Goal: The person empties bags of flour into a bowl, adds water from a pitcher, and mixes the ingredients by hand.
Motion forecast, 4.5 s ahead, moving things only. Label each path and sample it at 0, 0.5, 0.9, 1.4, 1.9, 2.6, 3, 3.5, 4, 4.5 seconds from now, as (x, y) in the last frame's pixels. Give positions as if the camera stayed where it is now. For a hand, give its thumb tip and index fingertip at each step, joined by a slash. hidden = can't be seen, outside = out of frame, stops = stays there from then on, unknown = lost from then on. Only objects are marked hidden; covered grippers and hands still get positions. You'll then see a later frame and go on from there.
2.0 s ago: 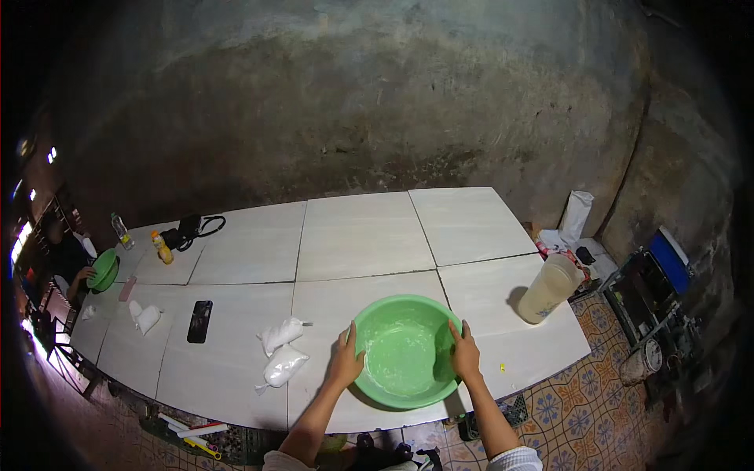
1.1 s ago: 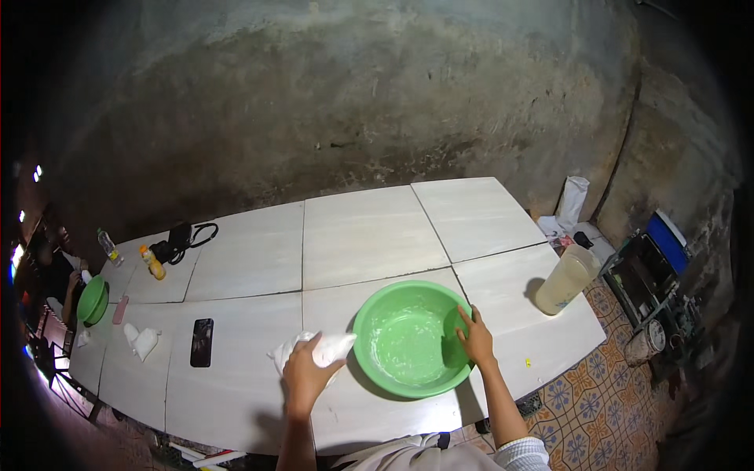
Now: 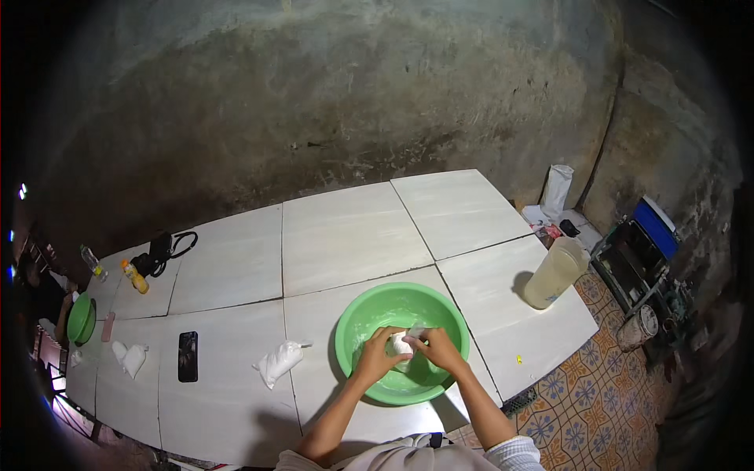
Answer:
small plastic bag of flour: (402, 345) (404, 349) (401, 354) (398, 356) (399, 359) (401, 357) (399, 360) (401, 361) (405, 361) (409, 363)
left hand: (411, 354)/(402, 328) (413, 352)/(404, 331) (399, 331)/(395, 330) (400, 331)/(386, 329) (396, 341)/(390, 336) (401, 354)/(400, 343) (388, 358)/(395, 355) (404, 359)/(398, 350) (399, 361)/(401, 352) (402, 360)/(406, 353)
right hand: (408, 337)/(418, 341) (413, 338)/(413, 333) (410, 344)/(405, 338) (405, 350)/(404, 342) (407, 352)/(407, 345) (405, 352)/(409, 346) (406, 354)/(406, 344) (408, 354)/(410, 344) (412, 356)/(411, 351) (414, 360)/(411, 353)

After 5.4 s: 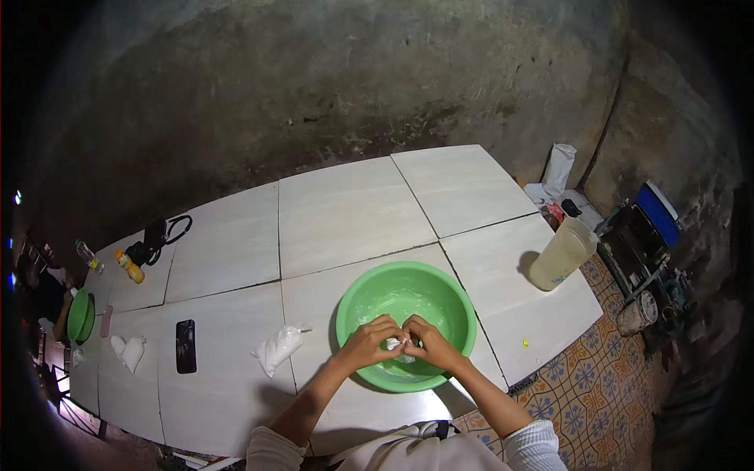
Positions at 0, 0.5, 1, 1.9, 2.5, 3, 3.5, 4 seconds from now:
left hand: (399, 346)/(403, 334) (405, 350)/(410, 335) (407, 349)/(405, 339) (405, 345)/(409, 337) (405, 352)/(404, 342) (413, 354)/(409, 344) (415, 357)/(411, 343) (410, 350)/(410, 341)

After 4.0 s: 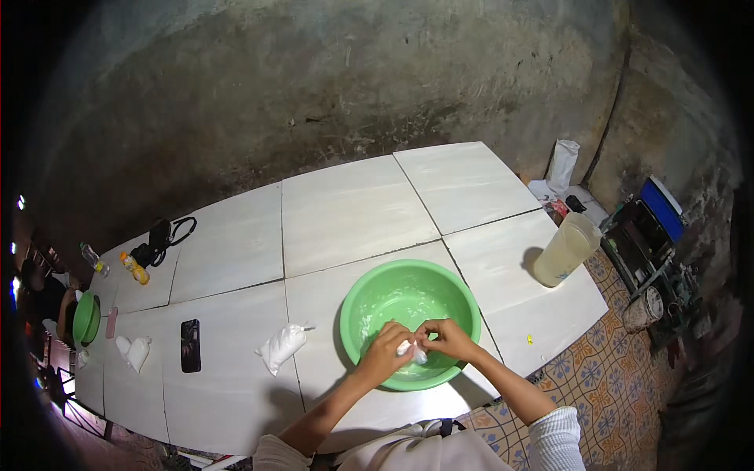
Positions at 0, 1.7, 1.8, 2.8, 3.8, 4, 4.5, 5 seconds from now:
small plastic bag of flour: (410, 351) (407, 341) (407, 339) (399, 332) (402, 329) (405, 332) (405, 346) (411, 348)
left hand: (413, 347)/(413, 338) (408, 342)/(398, 338) (408, 342)/(399, 339) (399, 337)/(401, 326) (398, 334)/(405, 312) (405, 343)/(410, 317) (400, 341)/(399, 332) (409, 337)/(407, 331)
right hand: (420, 342)/(418, 338) (414, 333)/(412, 336) (415, 333)/(412, 336) (400, 334)/(411, 326) (407, 331)/(415, 324) (415, 332)/(420, 324) (426, 329)/(421, 321) (428, 330)/(424, 328)

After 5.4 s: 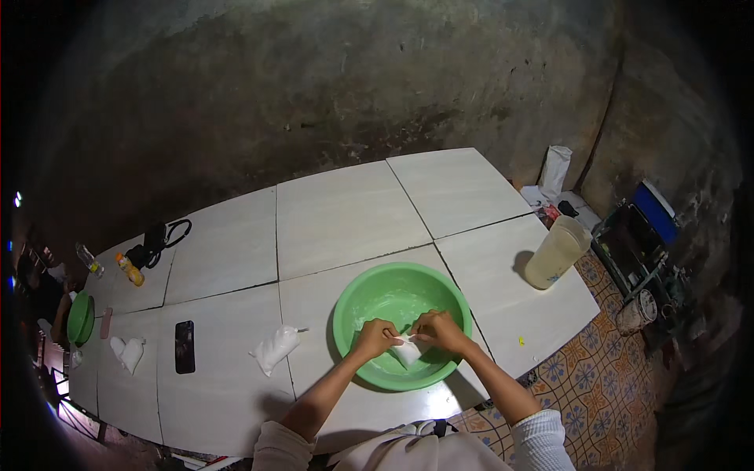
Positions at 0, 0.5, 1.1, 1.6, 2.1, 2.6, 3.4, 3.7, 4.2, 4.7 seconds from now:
left hand: (400, 341)/(395, 337) (395, 326)/(391, 320) (399, 337)/(399, 334) (393, 336)/(390, 334) (396, 338)/(395, 337) (393, 332)/(393, 329) (398, 338)/(395, 338) (401, 339)/(395, 337) (399, 337)/(402, 335) (398, 343)/(403, 335)
right hand: (420, 334)/(417, 327) (410, 333)/(405, 327) (407, 338)/(404, 335) (404, 338)/(403, 334) (403, 336)/(411, 332) (408, 331)/(406, 327) (404, 335)/(404, 336) (404, 335)/(403, 336) (409, 338)/(409, 335) (415, 335)/(411, 332)

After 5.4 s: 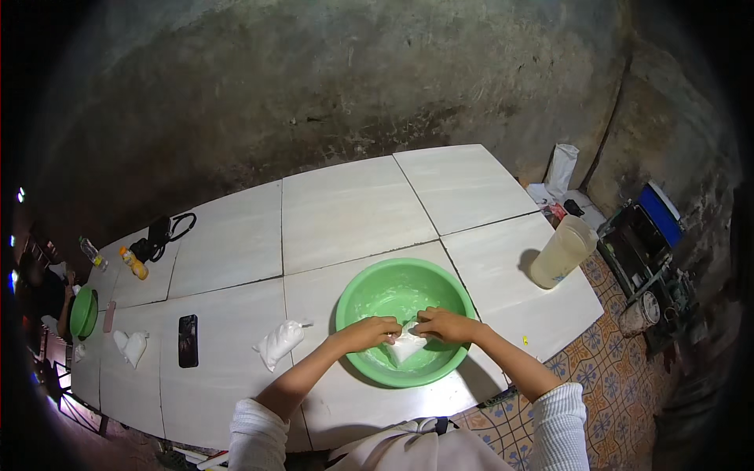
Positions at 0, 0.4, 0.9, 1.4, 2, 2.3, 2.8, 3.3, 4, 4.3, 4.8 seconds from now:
large green plastic bowl: (405, 323) (405, 323) (405, 323) (405, 323) (405, 323) (405, 323) (405, 323) (405, 323) (405, 323) (415, 322) (421, 322)
small plastic bag of flour: (405, 345) (405, 344) (399, 332) (406, 310) (413, 298) (411, 299) (412, 317) (420, 316) (475, 291) (493, 303) (485, 293)
left hand: (393, 341)/(395, 334) (388, 338)/(392, 332) (385, 319)/(386, 312) (379, 290)/(386, 303) (391, 302)/(384, 298) (392, 303)/(387, 296) (387, 319)/(395, 313) (400, 331)/(400, 310) (375, 295)/(364, 268) (358, 313)/(348, 284) (365, 314)/(356, 289)
right hand: (424, 335)/(413, 332) (426, 331)/(418, 328) (419, 340)/(406, 308) (416, 321)/(414, 297) (420, 297)/(423, 287) (420, 301)/(423, 288) (427, 331)/(423, 308) (436, 336)/(443, 297) (481, 309)/(495, 281) (495, 316)/(507, 295) (474, 304)/(475, 279)

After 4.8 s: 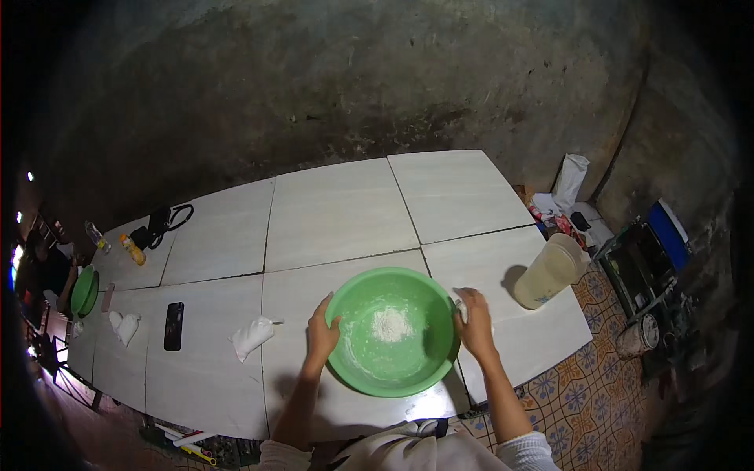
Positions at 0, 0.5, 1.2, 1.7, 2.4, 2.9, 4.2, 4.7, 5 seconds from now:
small plastic bag of flour: (462, 309) (477, 324) stops
translucent plastic water pitcher: (549, 272) (549, 272) (549, 272) (549, 272) (546, 275) (524, 267) (454, 255) stops
left hand: (338, 316)/(331, 291) (348, 312)/(341, 288) (351, 307)/(340, 284) (407, 260)/(391, 242) (555, 294)/(537, 240) (533, 282)/(516, 233) (431, 239)/(431, 236) (428, 243)/(429, 243) (426, 248)/(426, 247)
right hand: (450, 319)/(453, 293) (399, 331)/(395, 326) (404, 331)/(400, 324) (479, 304)/(469, 305) (586, 250)/(580, 264) (563, 238)/(558, 253) (486, 217)/(488, 213) (489, 210)/(481, 215) (492, 204)/(482, 213)

